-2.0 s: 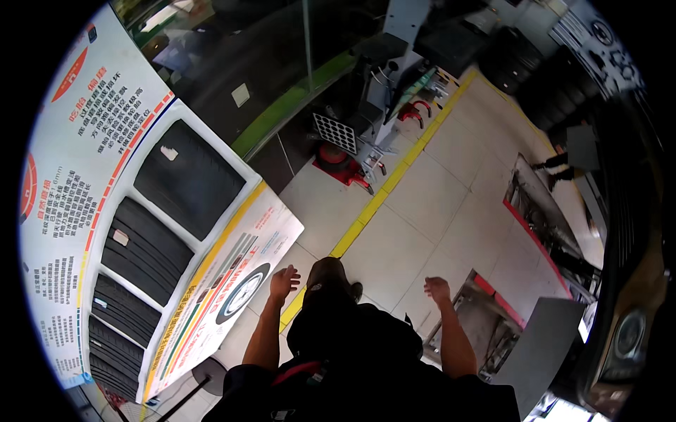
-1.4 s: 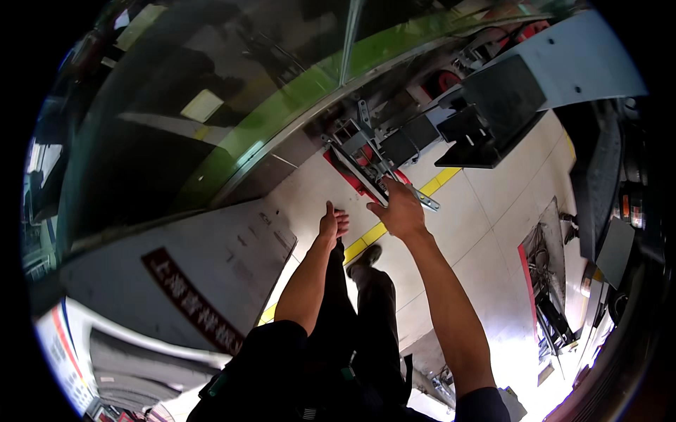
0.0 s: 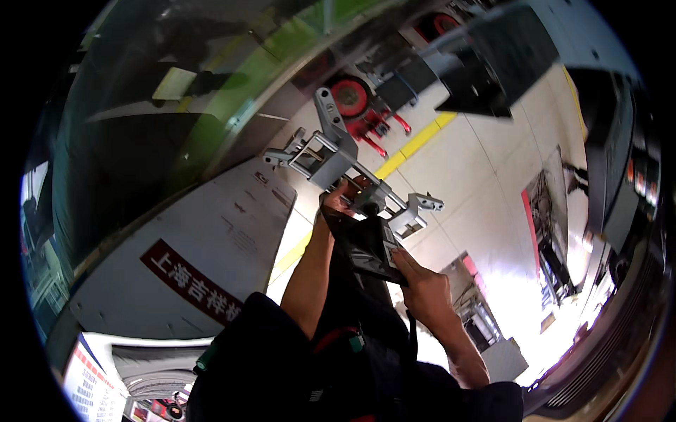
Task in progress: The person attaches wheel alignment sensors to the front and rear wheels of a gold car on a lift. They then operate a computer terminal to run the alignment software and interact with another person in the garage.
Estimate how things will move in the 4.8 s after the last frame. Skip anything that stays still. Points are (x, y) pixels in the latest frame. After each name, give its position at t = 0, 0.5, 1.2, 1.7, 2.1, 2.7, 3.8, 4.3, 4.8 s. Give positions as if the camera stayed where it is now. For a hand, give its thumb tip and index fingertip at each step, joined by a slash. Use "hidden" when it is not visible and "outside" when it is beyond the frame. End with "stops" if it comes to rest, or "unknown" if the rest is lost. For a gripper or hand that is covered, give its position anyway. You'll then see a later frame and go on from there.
silver wheel alignment clamp with dotted target board: (361, 200) (391, 304) (391, 412) outside outside outside outside outside outside
left hand: (341, 178)/(361, 178) (373, 272)/(388, 270) (396, 384)/(408, 378) (364, 420)/(370, 418) outside outside/(428, 417) (465, 419)/(469, 410) stops
right hand: (408, 284)/(395, 254) (382, 380)/(393, 375) outside outside outside outside outside outside outside

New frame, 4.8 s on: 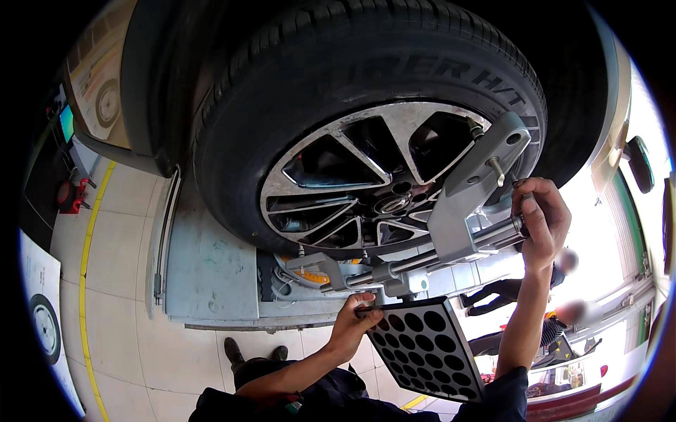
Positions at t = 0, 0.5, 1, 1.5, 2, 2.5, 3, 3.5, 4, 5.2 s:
silver wheel alignment clamp with dotted target board: (408, 281) (408, 276) (412, 275) (416, 278) (403, 274) (396, 275) (411, 287) (387, 273) (439, 271) (416, 269)
left hand: (378, 310)/(373, 297) (375, 308)/(371, 296) (378, 308)/(374, 297) (380, 311)/(375, 299) (384, 306)/(379, 294) (352, 267)/(346, 242) (357, 276)/(358, 262) (337, 265)/(340, 251) (341, 268)/(342, 255) (360, 274)/(356, 259)
right hand: (527, 201)/(521, 189) (522, 207)/(526, 187) (533, 229)/(524, 185) (527, 171)/(525, 191) (539, 179)/(525, 180) (544, 175)/(539, 162) (454, 291)/(458, 275) (396, 264)/(399, 255) (508, 203)/(507, 190) (522, 186)/(514, 182)

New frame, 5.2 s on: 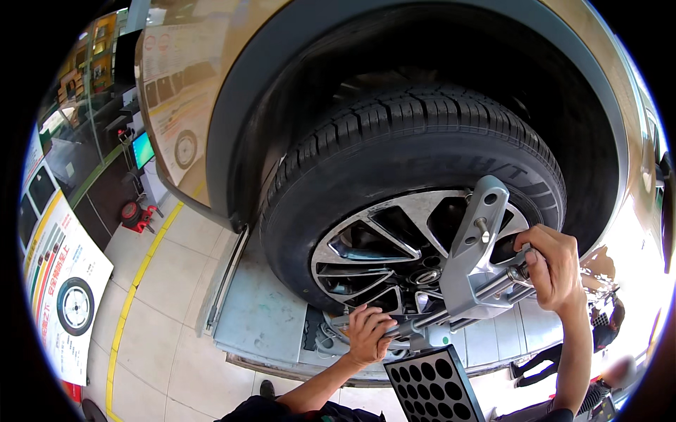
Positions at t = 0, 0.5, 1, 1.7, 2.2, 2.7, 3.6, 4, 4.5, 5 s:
silver wheel alignment clamp with dotted target board: (434, 331) (434, 335) (419, 369) (419, 369) hidden hidden hidden hidden hidden hidden
left hand: (395, 336)/(394, 323) (394, 337)/(394, 330) (258, 387)/(255, 383) (149, 349)/(151, 347) unknown
right hand: (531, 253)/(528, 249) (533, 238)/(536, 254) outside (170, 346)/(175, 336) (147, 227)/(150, 227) (163, 143)/(164, 145) (164, 88)/(162, 88) (160, 93)/(160, 91) (159, 93)/(156, 91) (177, 90)/(175, 89)

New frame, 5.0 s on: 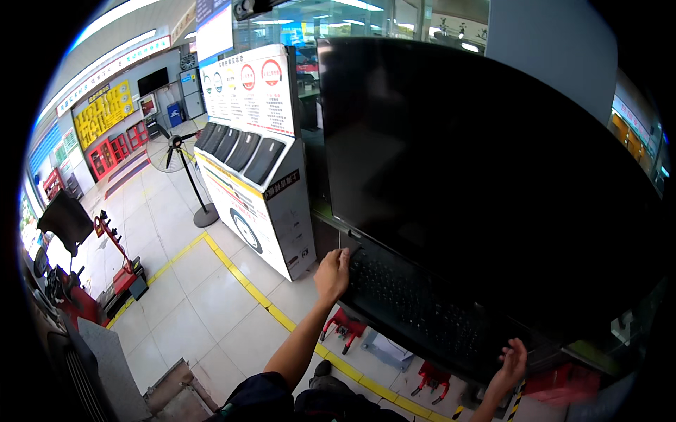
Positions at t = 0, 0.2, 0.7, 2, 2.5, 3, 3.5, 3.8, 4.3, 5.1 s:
black computer mouse: (510, 351) (511, 352) (510, 349) (494, 345) (498, 346) (497, 346) (497, 347) (503, 349) (498, 357) (498, 357)
left hand: (346, 250)/(343, 252) (345, 254)/(342, 258) (353, 246)/(349, 250) (356, 251)/(346, 246) (357, 250)/(350, 244) (358, 251)/(348, 246) (359, 251)/(349, 246) stops
right hand: (510, 350)/(516, 339) (514, 353)/(522, 344) (505, 354)/(520, 341) (484, 347)/(499, 332) (486, 346)/(501, 333) (488, 347)/(502, 334) (492, 345)/(505, 335) (513, 339)/(518, 331) (485, 302)/(489, 286) (497, 289)/(494, 283)

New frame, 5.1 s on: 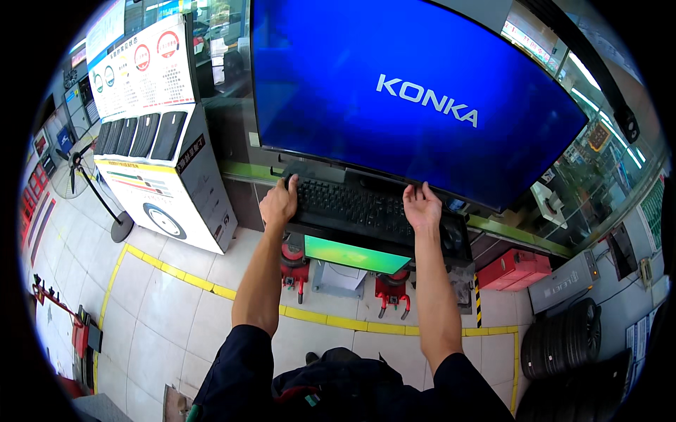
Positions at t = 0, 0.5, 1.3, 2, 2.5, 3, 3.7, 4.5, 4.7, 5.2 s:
right hand: (427, 181)/(423, 178) (420, 183)/(424, 184) (438, 229)/(442, 221) (436, 234)/(441, 225) (440, 234)/(442, 226) (439, 236)/(441, 227) (438, 231)/(446, 216) (446, 225)/(451, 210) (447, 228)/(451, 212) (449, 225)/(456, 213)

